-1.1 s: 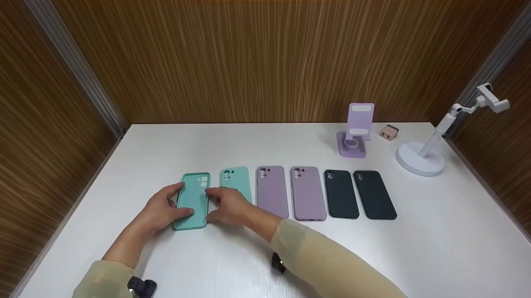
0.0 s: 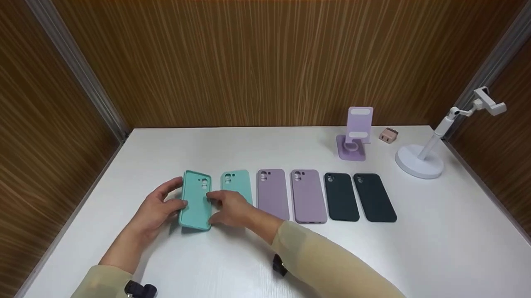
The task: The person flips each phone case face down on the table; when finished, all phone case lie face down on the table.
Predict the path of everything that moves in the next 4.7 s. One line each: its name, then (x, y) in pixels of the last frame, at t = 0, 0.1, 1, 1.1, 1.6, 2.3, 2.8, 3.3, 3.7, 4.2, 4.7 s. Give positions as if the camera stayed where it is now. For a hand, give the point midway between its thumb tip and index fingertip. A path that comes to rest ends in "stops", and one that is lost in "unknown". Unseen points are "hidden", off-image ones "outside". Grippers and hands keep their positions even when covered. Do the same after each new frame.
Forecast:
mint green phone case: (196, 200) (196, 200) (201, 197) (200, 197) (203, 199) (211, 199) (210, 193) (203, 192) (201, 195) stops
left hand: (190, 189) (191, 187) (200, 184) (200, 183) (209, 184) (217, 195) (212, 190) (201, 185) (197, 186) (195, 188) (195, 191)
right hand: (213, 205) (212, 205) (210, 191) (211, 188) (214, 180) (219, 179) (219, 176) (223, 180) (219, 188) (218, 194) (218, 197)

